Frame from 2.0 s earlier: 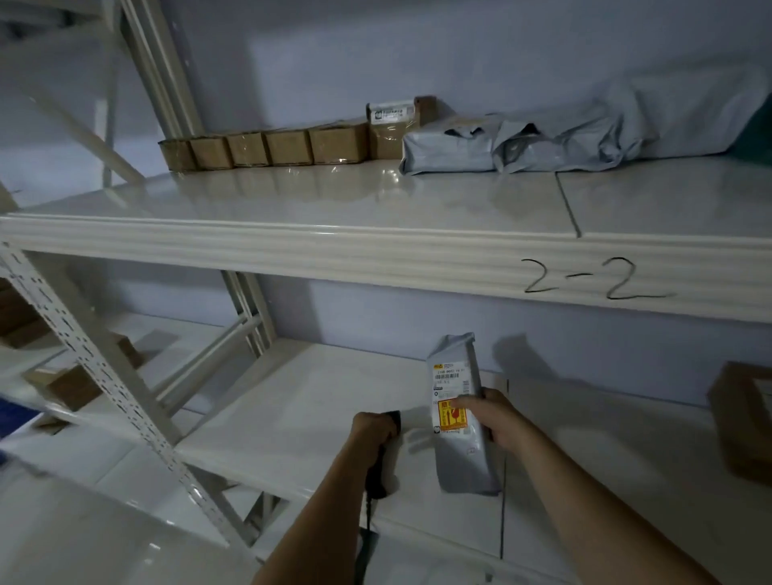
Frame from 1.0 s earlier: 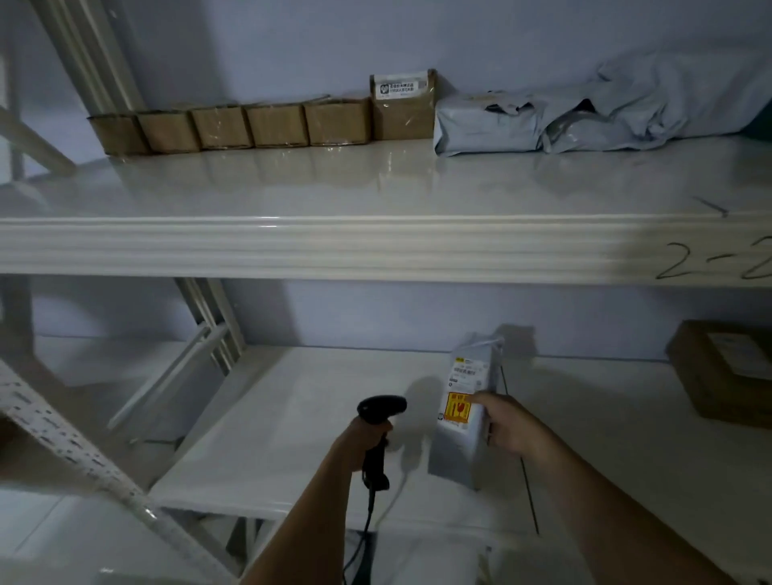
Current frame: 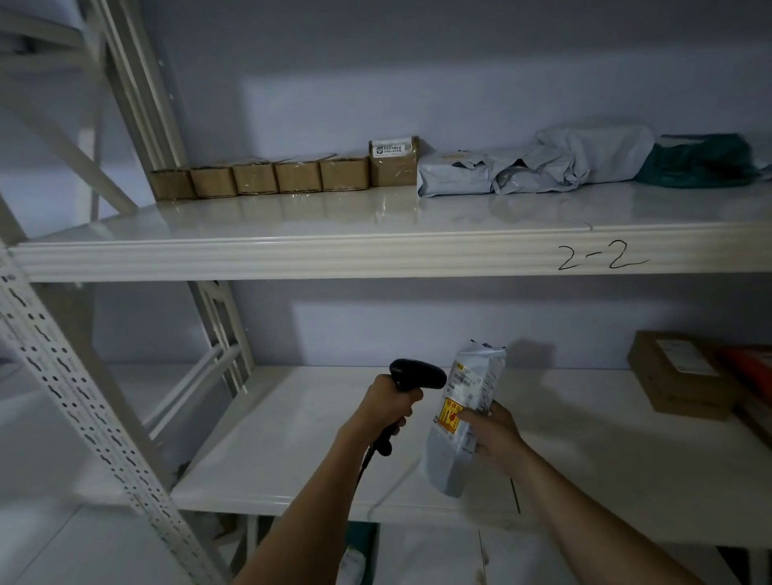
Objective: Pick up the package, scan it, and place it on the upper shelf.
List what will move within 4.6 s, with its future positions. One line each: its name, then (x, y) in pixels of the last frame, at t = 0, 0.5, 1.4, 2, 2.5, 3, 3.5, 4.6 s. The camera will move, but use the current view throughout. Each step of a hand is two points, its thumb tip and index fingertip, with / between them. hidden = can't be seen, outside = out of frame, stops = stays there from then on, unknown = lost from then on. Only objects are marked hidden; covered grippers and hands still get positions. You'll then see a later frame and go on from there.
gray mailer package with yellow sticker: (463, 417) (465, 423) (479, 420) (479, 397) (483, 382) (595, 395) outside outside
black handheld barcode scanner: (399, 399) (404, 402) (388, 439) (400, 445) (393, 436) stops
left hand: (417, 396)/(414, 402) (423, 399)/(423, 403) (398, 435)/(393, 444) (396, 428)/(385, 426) (466, 368)/(461, 365) (553, 365)/(582, 378) outside outside
right hand: (458, 415)/(460, 402) (459, 420)/(464, 409) (482, 406)/(479, 407) (477, 386)/(481, 387) (491, 360)/(478, 365) (607, 363)/(581, 375) outside outside

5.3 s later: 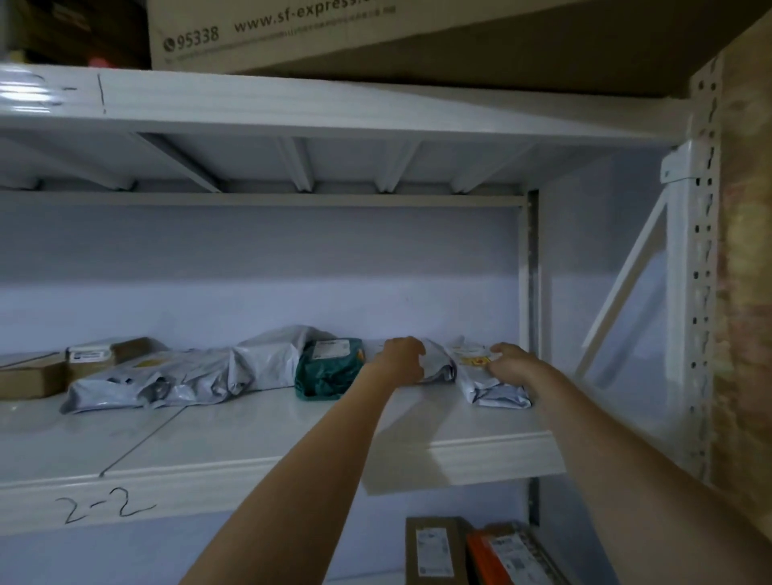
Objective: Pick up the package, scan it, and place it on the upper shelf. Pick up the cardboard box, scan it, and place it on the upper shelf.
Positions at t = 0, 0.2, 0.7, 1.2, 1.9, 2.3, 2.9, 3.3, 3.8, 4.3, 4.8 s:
gray mailer package with yellow sticker: (485, 373) (478, 368) (461, 361) (455, 357) (467, 364) stops
cardboard box with orange patch and white lettering: (511, 558) (511, 558) (511, 558) (511, 558) (511, 558) (511, 558) (511, 558) outside outside outside (455, 574)
left hand: (421, 370)/(422, 351) (399, 369)/(408, 352) (422, 377)/(419, 355) (432, 383)/(418, 352) (396, 413)/(419, 406) (407, 578)/(429, 570) (449, 581)/(451, 584) outside outside (495, 574)/outside (430, 538)/(433, 546)
right hand: (488, 366)/(493, 354) (479, 361)/(478, 349) (466, 350)/(460, 344) (459, 346)/(467, 339) (480, 400)/(475, 389) (499, 582)/(488, 567) (507, 573)/(516, 580) outside (542, 580)/outside outside (476, 556)/(464, 552)

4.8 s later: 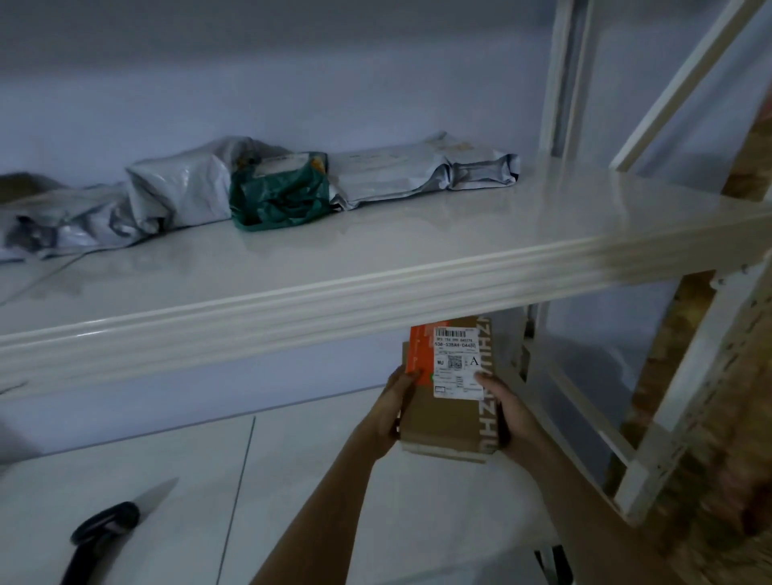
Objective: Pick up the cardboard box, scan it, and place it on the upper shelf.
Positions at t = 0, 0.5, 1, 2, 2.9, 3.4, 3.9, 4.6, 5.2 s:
black handheld barcode scanner: (94, 542) (94, 542) (94, 542) (104, 562) outside outside outside (59, 561) (71, 562)
cardboard box with orange patch and white lettering: (450, 386) (323, 411) (210, 472) (232, 451) (224, 475) (233, 462) (233, 468) (254, 471) (255, 467)
left hand: (425, 367)/(427, 371) (249, 430)/(260, 425) (51, 518)/(83, 504) (104, 564)/(97, 563) outside outside outside (78, 550)/(56, 575) (77, 530)/(75, 522)
right hand: (473, 377)/(460, 374) (296, 441)/(318, 419) (118, 518)/(158, 492) (154, 450)/(171, 454) (54, 553)/(158, 504) (72, 541)/(176, 493) (85, 539)/(185, 496) (161, 481)/(178, 505) (173, 458)/(216, 465)

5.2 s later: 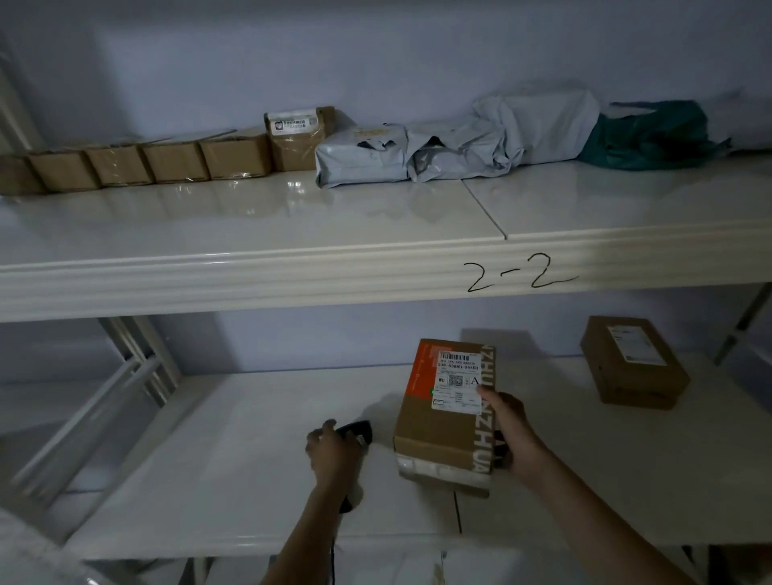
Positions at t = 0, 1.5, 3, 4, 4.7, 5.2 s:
cardboard box with orange patch and white lettering: (448, 413) outside outside outside outside outside

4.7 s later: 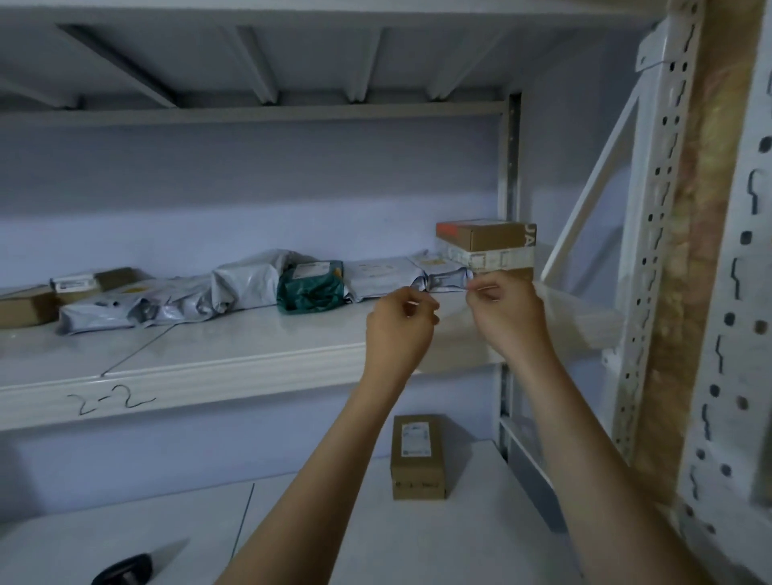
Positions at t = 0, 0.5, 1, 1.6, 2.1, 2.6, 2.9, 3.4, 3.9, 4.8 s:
black handheld barcode scanner: (123, 572) (123, 572) (123, 572) (123, 572) (123, 572) (123, 572) outside outside outside (29, 564)
plain brown cardboard box with white label: (417, 456) (417, 456) (417, 456) (421, 475) (377, 472) (259, 539) (241, 550) (234, 523) (249, 526) (208, 526)
left hand: (421, 302)/(438, 306) (363, 447)/(370, 454) (372, 446)/(376, 456) (393, 438)/(399, 451) (344, 456)/(339, 450) (161, 554)/(166, 548) outside outside outside (13, 558)/(14, 573)
right hand: (471, 290)/(464, 285) (410, 437)/(412, 452) (423, 446)/(423, 453) (420, 443)/(427, 462) (380, 447)/(369, 457) (209, 535)/(231, 539) (180, 551)/(226, 538) (189, 509)/(230, 503) (175, 527)/(240, 529) (101, 564)/(187, 531)

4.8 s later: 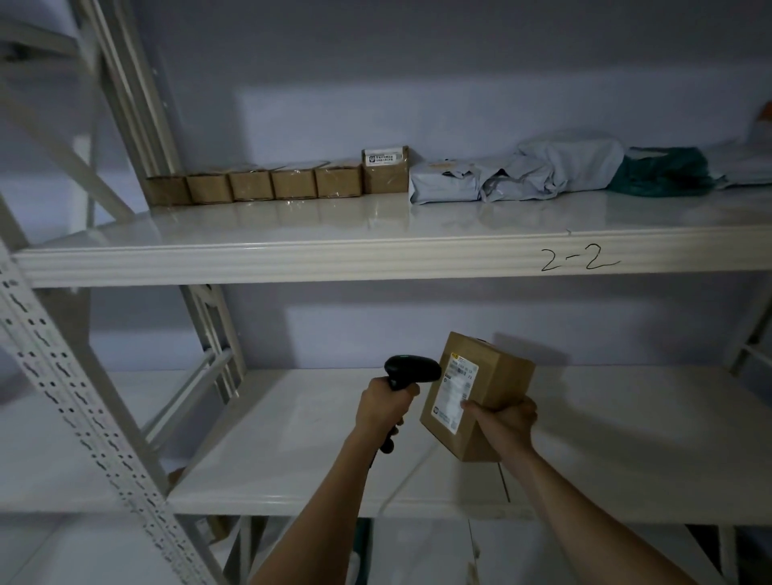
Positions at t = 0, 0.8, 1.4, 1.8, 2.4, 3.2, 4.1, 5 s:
black handheld barcode scanner: (399, 397) (388, 426) (406, 438) (409, 443) (409, 443) (409, 443) hidden hidden
plain brown cardboard box with white label: (476, 396) (476, 404) (480, 404) (482, 388) (531, 413) outside outside outside
left hand: (413, 389)/(411, 400) (399, 434)/(395, 427) (409, 438)/(405, 445) (425, 382)/(416, 378) (507, 385)/(513, 387) outside outside outside
right hand: (461, 407)/(510, 394) (474, 395)/(498, 412) (491, 385)/(489, 407) (494, 366)/(489, 386) (557, 393)/(557, 398) outside outside outside

